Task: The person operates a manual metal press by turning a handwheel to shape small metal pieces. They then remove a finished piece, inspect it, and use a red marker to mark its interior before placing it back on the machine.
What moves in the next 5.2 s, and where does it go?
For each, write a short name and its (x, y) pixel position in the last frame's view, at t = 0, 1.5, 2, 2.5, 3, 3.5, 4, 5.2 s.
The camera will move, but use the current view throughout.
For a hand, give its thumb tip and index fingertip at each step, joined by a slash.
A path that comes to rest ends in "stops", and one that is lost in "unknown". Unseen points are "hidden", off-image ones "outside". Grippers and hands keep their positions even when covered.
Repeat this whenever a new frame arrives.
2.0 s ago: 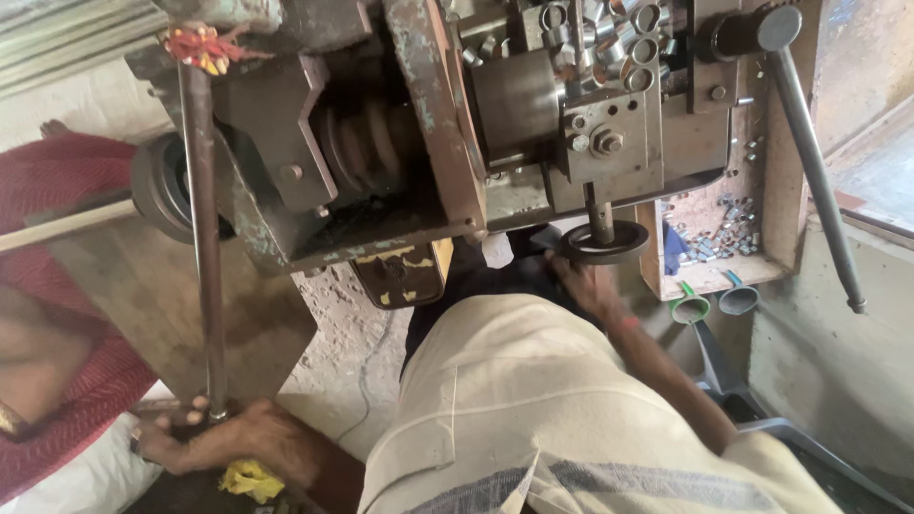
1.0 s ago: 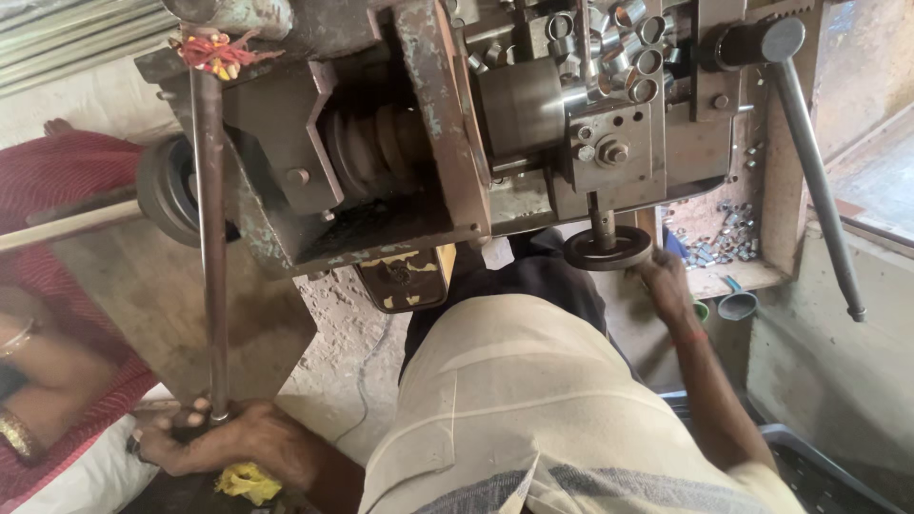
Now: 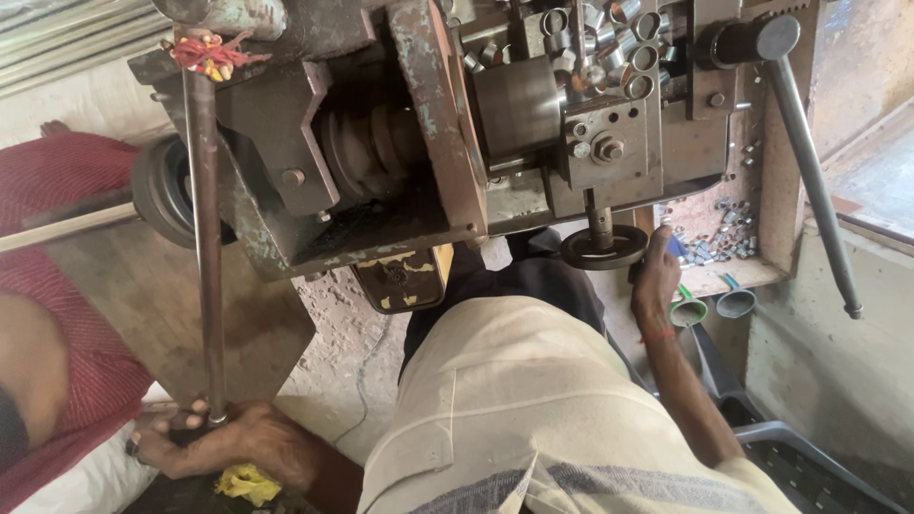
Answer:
right hand: (664, 230)/(635, 268) (576, 263)/(569, 274) (673, 232)/(639, 267) (577, 263)/(577, 265) (572, 266)/(566, 261) (618, 273)/(606, 264) (650, 238)/(618, 253) (678, 224)/(630, 247)

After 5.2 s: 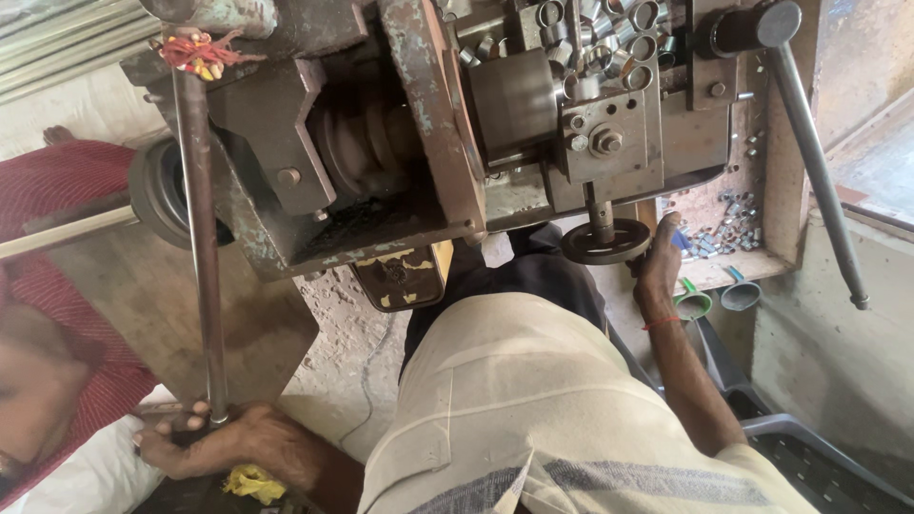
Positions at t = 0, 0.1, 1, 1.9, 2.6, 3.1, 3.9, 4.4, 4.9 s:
right hand: (679, 218)/(631, 242) (678, 215)/(636, 247) (607, 251)/(596, 236) (659, 228)/(623, 236) (584, 258)/(585, 258) (579, 264)/(570, 265) (572, 262)/(568, 265) (671, 223)/(637, 260) (588, 256)/(585, 259)

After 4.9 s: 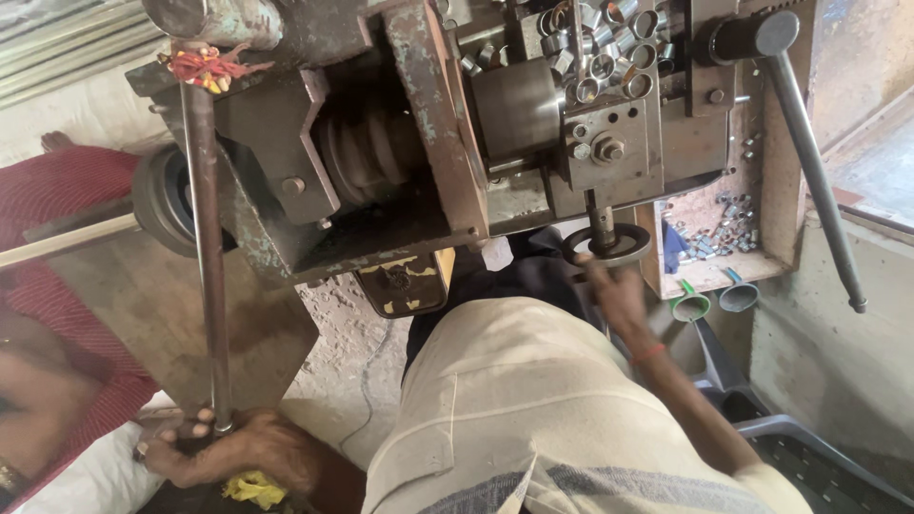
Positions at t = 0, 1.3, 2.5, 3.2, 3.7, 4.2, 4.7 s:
right hand: (587, 258)/(584, 260) (569, 270)/(568, 270) (600, 247)/(596, 242) (565, 267)/(557, 259) (609, 256)/(592, 267) (677, 227)/(645, 262) (559, 256)/(562, 246)

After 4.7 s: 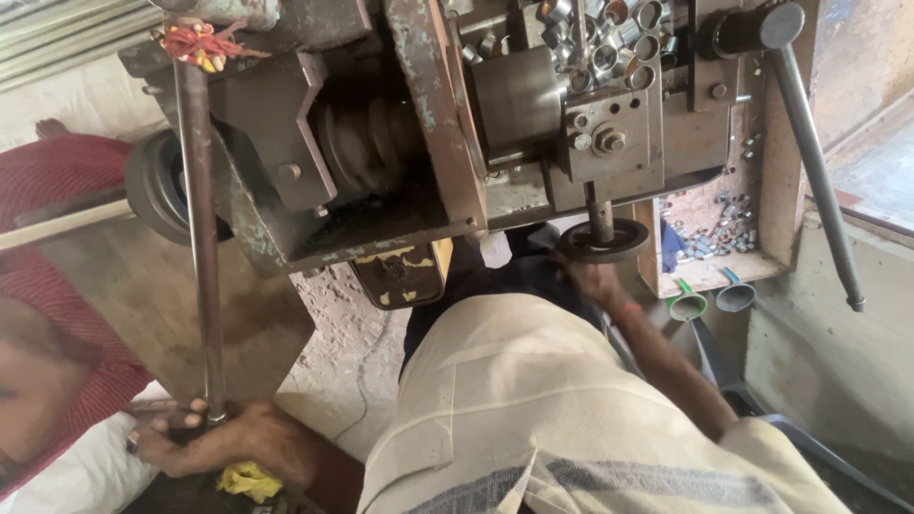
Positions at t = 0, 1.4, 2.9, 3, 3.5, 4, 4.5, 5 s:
right hand: (558, 250)/(561, 240) (655, 232)/(622, 242) (604, 239)/(597, 233) (584, 257)/(579, 246) (587, 263)/(580, 268) (673, 220)/(636, 254) (642, 239)/(616, 249) (584, 271)/(578, 287)

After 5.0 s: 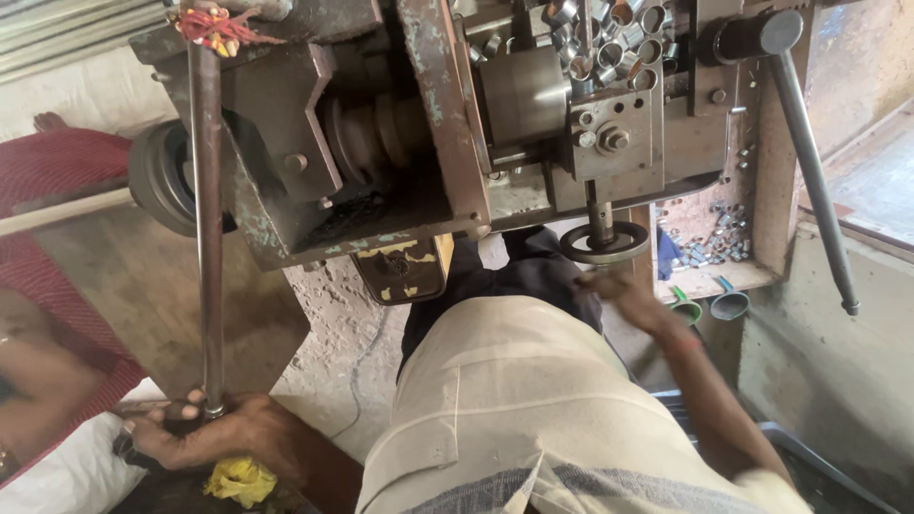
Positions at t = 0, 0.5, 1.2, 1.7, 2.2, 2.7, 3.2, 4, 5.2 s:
black handwheel: (604, 243) (605, 241) (603, 240) (605, 235) (638, 213) (635, 211) (625, 240) (605, 249) (606, 244)
long steel lever with red thread: (208, 233) (211, 235) (207, 237) (205, 236) (266, 191) (266, 191) (269, 210) (207, 242) (206, 246)
left hand: (129, 429)/(152, 418) (137, 430)/(156, 423) (137, 431)/(160, 424) (141, 432)/(161, 422) (170, 392)/(191, 386) (164, 405)/(193, 397) (202, 385)/(169, 401) (133, 440)/(161, 430) (140, 439)/(157, 430)
right hand: (585, 274)/(578, 290) (580, 267)/(572, 256) (670, 223)/(626, 234) (673, 218)/(636, 244) (666, 224)/(658, 221) (597, 217)/(591, 216) (583, 256)/(585, 264) (678, 230)/(640, 261) (585, 253)/(583, 245)

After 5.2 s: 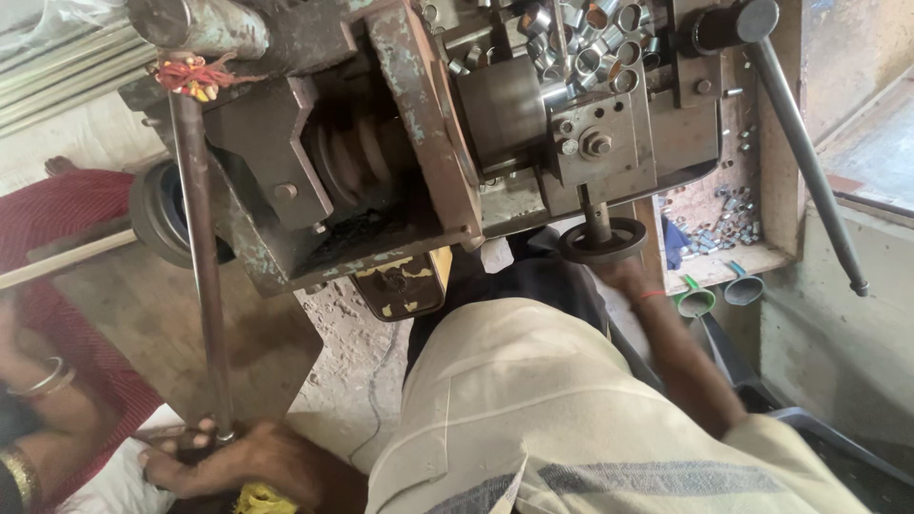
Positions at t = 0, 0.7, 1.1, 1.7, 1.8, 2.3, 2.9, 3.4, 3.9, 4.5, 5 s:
long steel lever with red thread: (206, 266) (191, 272) (188, 273) (191, 270) (190, 265) (199, 272) (202, 266) (199, 268) (204, 264) (205, 258) (204, 267)
left hand: (150, 458)/(166, 448) (136, 463)/(164, 456) (138, 468)/(161, 451) (137, 464)/(163, 455) (132, 464)/(159, 453) (171, 453)/(191, 447) (139, 463)/(162, 458) (138, 465)/(167, 456) (141, 463)/(163, 452) (158, 456)/(180, 445) (144, 462)/(171, 454)
right hand: (582, 251)/(580, 243) (630, 235)/(607, 254) (660, 223)/(632, 263) (554, 259)/(558, 264) (568, 241)/(569, 242) (594, 249)/(589, 237) (571, 259)/(568, 258) (665, 221)/(633, 257) (599, 253)/(592, 273) (576, 256)/(570, 248) (624, 259)/(611, 259)

